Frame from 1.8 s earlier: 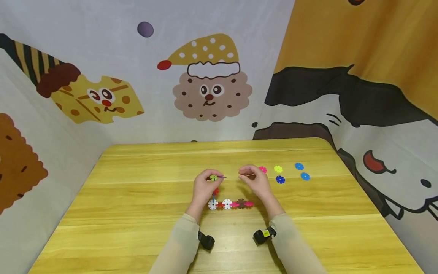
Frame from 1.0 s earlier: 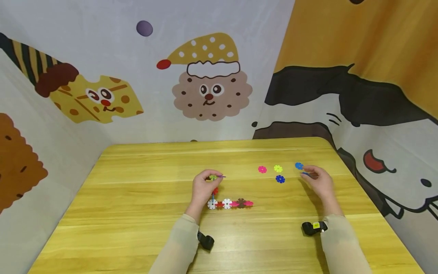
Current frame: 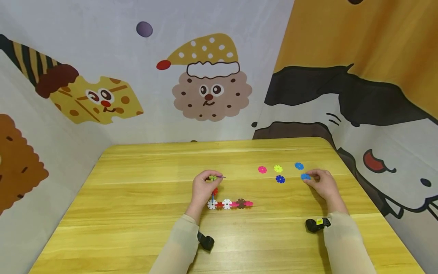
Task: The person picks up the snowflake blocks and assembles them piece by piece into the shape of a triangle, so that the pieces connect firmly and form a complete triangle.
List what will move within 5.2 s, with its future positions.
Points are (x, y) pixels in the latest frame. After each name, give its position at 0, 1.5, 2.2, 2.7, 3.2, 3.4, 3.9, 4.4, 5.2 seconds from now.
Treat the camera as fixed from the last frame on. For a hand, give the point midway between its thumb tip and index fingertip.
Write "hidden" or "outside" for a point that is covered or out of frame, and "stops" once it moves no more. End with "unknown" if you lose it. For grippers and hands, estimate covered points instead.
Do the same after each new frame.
light blue snowflake block: (305, 177) (231, 176) (230, 177) stops
right hand: (309, 177) (234, 177) (232, 177) (232, 177) (232, 176) (231, 176) (231, 174) (231, 175) (280, 164)

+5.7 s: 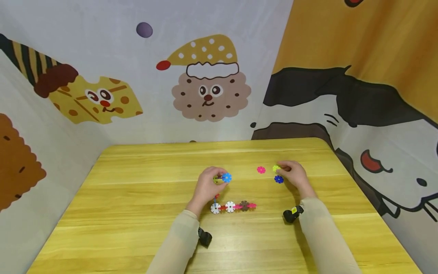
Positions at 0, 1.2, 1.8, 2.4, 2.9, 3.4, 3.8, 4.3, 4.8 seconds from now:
yellow snowflake block: (276, 168) (271, 167) (242, 177) (234, 178) (232, 178) (232, 177) (230, 176) (229, 176) (225, 174)
right hand: (280, 167) (275, 167) (246, 178) (237, 180) (235, 180) (235, 180) (233, 179) (233, 177) (239, 175)

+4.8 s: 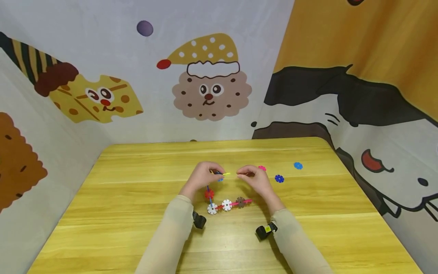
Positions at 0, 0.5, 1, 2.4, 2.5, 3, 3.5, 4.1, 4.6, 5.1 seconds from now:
pink snowflake block: (262, 168) (262, 168) (261, 169) (242, 173) (239, 174) (233, 174) stops
right hand: (240, 174) (264, 167) (264, 169) (243, 172) (240, 172) (235, 173) (234, 173) (234, 173) (237, 173) (247, 171)

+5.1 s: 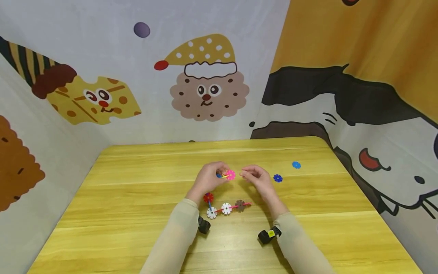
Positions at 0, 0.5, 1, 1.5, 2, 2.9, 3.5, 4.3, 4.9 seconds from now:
light blue snowflake block: (296, 164) (296, 164) (296, 164) (296, 165) (296, 166) (278, 172) (244, 174) (237, 174) (236, 175)
right hand: (245, 171) (286, 166) (302, 165) (301, 165) (299, 165) (281, 171) (248, 174) (240, 175) (242, 174)

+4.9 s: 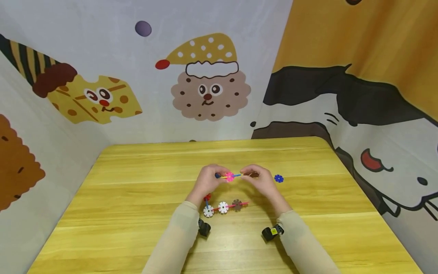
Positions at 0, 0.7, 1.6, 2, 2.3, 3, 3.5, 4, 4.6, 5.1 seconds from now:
light blue snowflake block: (218, 175) (217, 174) (217, 175) (218, 175) (217, 175) (218, 176) (218, 176) (218, 176) (215, 175) (204, 174)
yellow snowflake block: (223, 177) (222, 176) (223, 176) (223, 177) (223, 177) (224, 177) (224, 177) (224, 177) (221, 177) (211, 174)
pink snowflake block: (229, 177) (228, 176) (229, 176) (229, 177) (229, 177) (229, 177) (229, 177) (230, 177) (227, 177) (216, 173)
light blue snowflake block: (237, 175) (237, 174) (237, 175) (238, 175) (237, 174) (238, 176) (238, 176) (237, 176) (234, 175) (222, 170)
dark blue snowflake block: (279, 179) (279, 179) (279, 178) (280, 178) (280, 179) (263, 181) (250, 176) (244, 175) (240, 174) (229, 167)
left hand: (231, 177) (230, 177) (230, 177) (230, 177) (230, 177) (230, 177) (230, 177) (231, 178) (228, 177) (217, 173)
right hand: (243, 175) (277, 172) (281, 177) (282, 179) (282, 179) (265, 180) (253, 174) (245, 173) (246, 174) (245, 187)

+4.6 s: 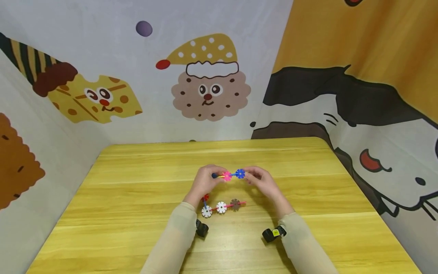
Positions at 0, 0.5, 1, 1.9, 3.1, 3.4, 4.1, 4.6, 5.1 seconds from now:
multicolored snowflake block assembly: (221, 207) (215, 204) (212, 203) (219, 198) stops
light blue snowflake block: (215, 175) (204, 173) (198, 172) (203, 176) (206, 192) stops
yellow snowflake block: (221, 177) (211, 173) (205, 171) (209, 175) (209, 185) (209, 186) (210, 186) (212, 185) hidden
pink snowflake block: (227, 177) (216, 172) (211, 169) (213, 174) (213, 179) (214, 180) (214, 180) stops
light blue snowflake block: (233, 174) (222, 169) (216, 166) (219, 170) (215, 172) hidden hidden hidden hidden
dark blue snowflake block: (240, 174) (229, 167) (222, 163) (224, 166) (216, 166) (218, 167) (220, 167) (223, 168) (223, 169)
left hand: (228, 177) (217, 173) (211, 170) (214, 175) (214, 168) (218, 168) (219, 168) (222, 169) (222, 170)
right hand: (245, 174) (245, 186) (235, 189) (230, 178) (228, 174) (226, 174) (224, 176) stops

